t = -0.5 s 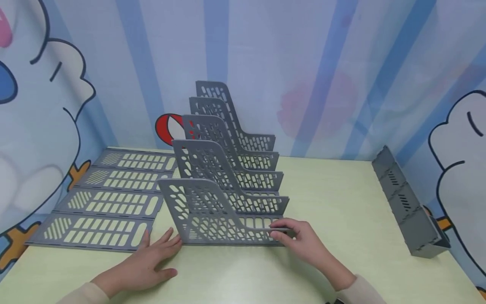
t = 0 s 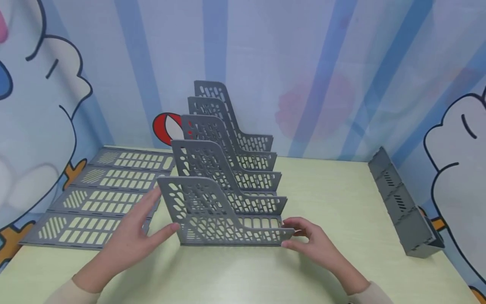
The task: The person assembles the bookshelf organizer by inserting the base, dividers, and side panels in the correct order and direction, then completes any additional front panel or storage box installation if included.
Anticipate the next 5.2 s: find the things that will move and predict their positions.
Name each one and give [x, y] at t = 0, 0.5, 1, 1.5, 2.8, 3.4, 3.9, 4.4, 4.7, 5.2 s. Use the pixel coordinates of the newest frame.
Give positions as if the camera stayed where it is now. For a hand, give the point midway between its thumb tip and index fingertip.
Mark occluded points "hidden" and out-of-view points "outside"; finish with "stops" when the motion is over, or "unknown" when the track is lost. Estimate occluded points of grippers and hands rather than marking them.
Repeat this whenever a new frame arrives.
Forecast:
gray L-shaped divider panel: [222, 150] [222, 150] [222, 150] [222, 150] [240, 172] [236, 180] [235, 192] stops
gray L-shaped divider panel: [210, 167] [210, 167] [210, 167] [210, 167] [244, 203] [243, 213] [246, 221] stops
gray L-shaped divider panel: [207, 216] [208, 216] [212, 219] [213, 219] [244, 238] [255, 247] [266, 250] [266, 254] stops
gray slotted organizer base with two dividers: [241, 203] [241, 203] [241, 203] [241, 203] [289, 176] [290, 170] [287, 170] stops
left hand: [181, 198] [190, 168] [235, 157] [227, 158] [194, 174] [178, 199] [172, 221] [177, 238] [179, 241] [179, 243]
right hand: [278, 225] [279, 232] [279, 234] [283, 235] [335, 200] [328, 191] [316, 193] [301, 198] [297, 196] [295, 141]

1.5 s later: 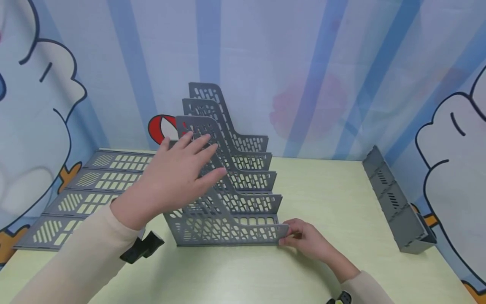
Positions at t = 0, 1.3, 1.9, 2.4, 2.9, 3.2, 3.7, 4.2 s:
gray L-shaped divider panel: [226, 160] [235, 172] [229, 180] [229, 193] stops
gray L-shaped divider panel: [232, 201] [235, 201] [238, 210] [241, 219] stops
gray L-shaped divider panel: [209, 220] [239, 237] [250, 246] [260, 249] stops
gray slotted organizer base with two dividers: [243, 193] [279, 174] [283, 168] [280, 169] stops
left hand: [221, 159] [188, 175] [173, 200] [168, 223] [173, 240] [175, 242] [175, 244] [180, 245]
right hand: [279, 234] [328, 198] [321, 189] [309, 191] [294, 196] [291, 195] [288, 141] [263, 128]

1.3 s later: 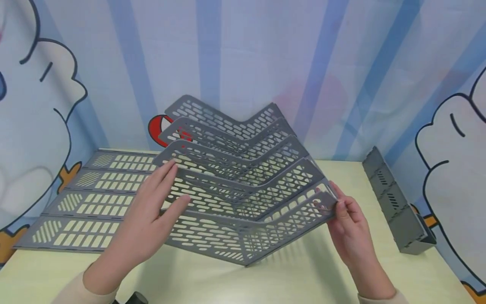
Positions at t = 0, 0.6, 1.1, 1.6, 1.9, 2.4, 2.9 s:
gray L-shaped divider panel: [235, 172] [231, 180] [230, 193] stops
gray L-shaped divider panel: [235, 201] [239, 211] [241, 219] stops
gray L-shaped divider panel: [239, 237] [250, 246] [261, 249] stops
left hand: [189, 175] [173, 201] [168, 223] [173, 240] [175, 243] [175, 245] [180, 246]
right hand: [328, 199] [321, 190] [309, 191] [294, 197] [291, 195] [289, 141] [263, 129]

